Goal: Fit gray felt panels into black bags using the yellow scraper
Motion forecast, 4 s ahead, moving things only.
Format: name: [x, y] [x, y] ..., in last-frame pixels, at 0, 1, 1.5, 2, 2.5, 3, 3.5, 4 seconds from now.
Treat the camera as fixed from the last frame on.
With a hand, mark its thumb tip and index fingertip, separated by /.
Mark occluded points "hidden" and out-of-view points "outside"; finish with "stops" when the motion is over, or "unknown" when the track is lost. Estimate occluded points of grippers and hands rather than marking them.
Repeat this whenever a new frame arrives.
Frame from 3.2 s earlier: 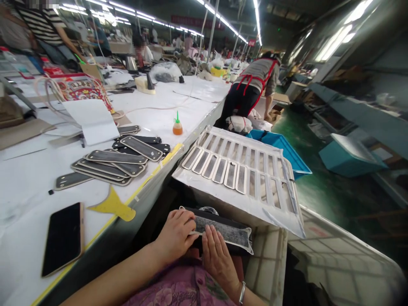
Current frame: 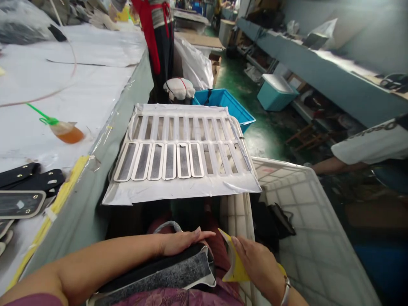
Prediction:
yellow scraper: [237, 263] [214, 243] [215, 249] [215, 254] [213, 265] [251, 241] [209, 254] [249, 305]
black bag with gray felt bottom: [156, 274] [157, 274] [157, 274] [156, 276] [152, 279] [153, 291] [153, 300] [154, 292]
right hand: [231, 238]/[233, 251] [194, 227]/[202, 230] [193, 232]/[202, 234] [193, 237]/[202, 238] [194, 241]/[201, 246] [241, 209]/[228, 228] [216, 223]/[202, 243] [251, 275]/[239, 286]

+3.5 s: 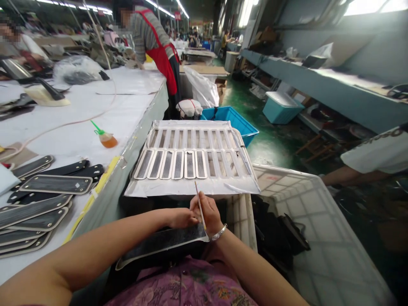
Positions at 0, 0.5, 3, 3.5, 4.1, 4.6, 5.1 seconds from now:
yellow scraper: [201, 208] [235, 266] [221, 225] [221, 248] [215, 245] stops
left hand: [202, 226]/[198, 230] [207, 248]/[202, 215] [204, 242]/[206, 212] [201, 241]/[207, 212] [194, 234]/[208, 216] [209, 264]/[206, 216] [203, 256]/[208, 219]
right hand: [206, 188]/[197, 204] [238, 244]/[229, 255] [225, 230]/[218, 236] [223, 251]/[227, 255] [216, 244]/[222, 260] [215, 244]/[218, 261] [214, 246]/[212, 263]

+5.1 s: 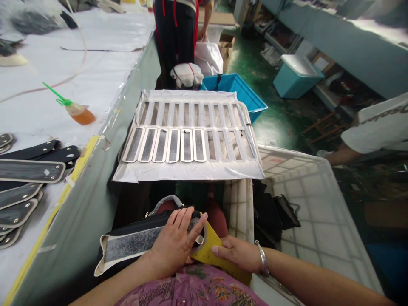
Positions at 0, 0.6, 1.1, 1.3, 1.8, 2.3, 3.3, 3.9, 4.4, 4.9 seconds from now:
yellow scraper: [211, 247] [211, 247] [209, 244] [208, 243] [201, 236] [257, 253] [249, 226] [226, 215] [202, 203] [149, 230]
black bag with gray felt bottom: [147, 244] [146, 243] [146, 240] [146, 238] [143, 239] [144, 246] [147, 246] [148, 243] [142, 251] [140, 255]
left hand: [200, 254]/[206, 215] [195, 244]/[207, 218] [192, 262]/[206, 216] [194, 260]/[206, 215] [195, 254]/[202, 210] [196, 254]/[193, 209] [196, 250]/[194, 213] [196, 249]/[196, 215] [188, 268]/[187, 228] [72, 249]/[108, 230]
right hand: [213, 249]/[209, 263] [209, 246]/[209, 263] [207, 243]/[205, 258] [206, 241]/[205, 257] [195, 236]/[200, 252] [236, 246]/[234, 255] [236, 217]/[229, 228] unknown

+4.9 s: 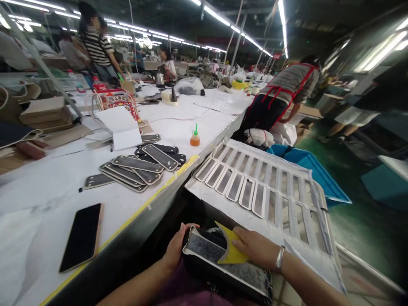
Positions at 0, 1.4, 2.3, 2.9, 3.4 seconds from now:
yellow scraper: [232, 247] [200, 224] [217, 238] [239, 275] [197, 287]
black bag with gray felt bottom: [223, 263] hidden [218, 247] [209, 255] [226, 269]
right hand: [231, 241]/[234, 243] [183, 217]/[191, 220] [202, 224]/[210, 231] [235, 269]/[228, 260] [196, 279]/[196, 274]

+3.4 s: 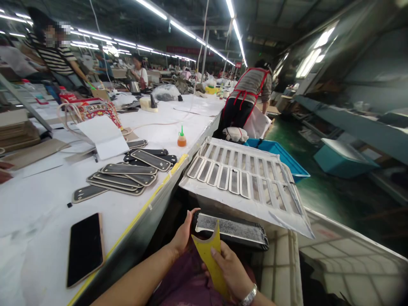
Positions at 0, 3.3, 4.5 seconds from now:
yellow scraper: [211, 254] [209, 235] [196, 197]
black bag with gray felt bottom: [231, 234] [238, 228] [227, 230]
left hand: [190, 210]/[201, 208] [218, 210]/[212, 211] [190, 226]/[193, 213]
right hand: [209, 247]/[208, 247] [205, 227]/[201, 244] [187, 202]/[184, 205]

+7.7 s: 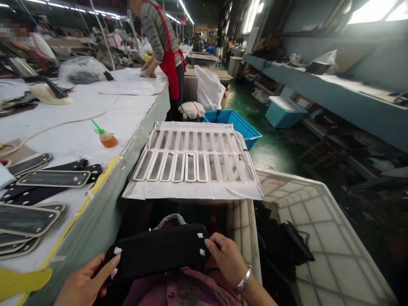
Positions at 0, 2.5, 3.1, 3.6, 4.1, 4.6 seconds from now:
black bag with gray felt bottom: [164, 236] [148, 241] [143, 251] [157, 248] stops
black studded base panel: [159, 252] [162, 242] [158, 246] [162, 248] [152, 253] [153, 253]

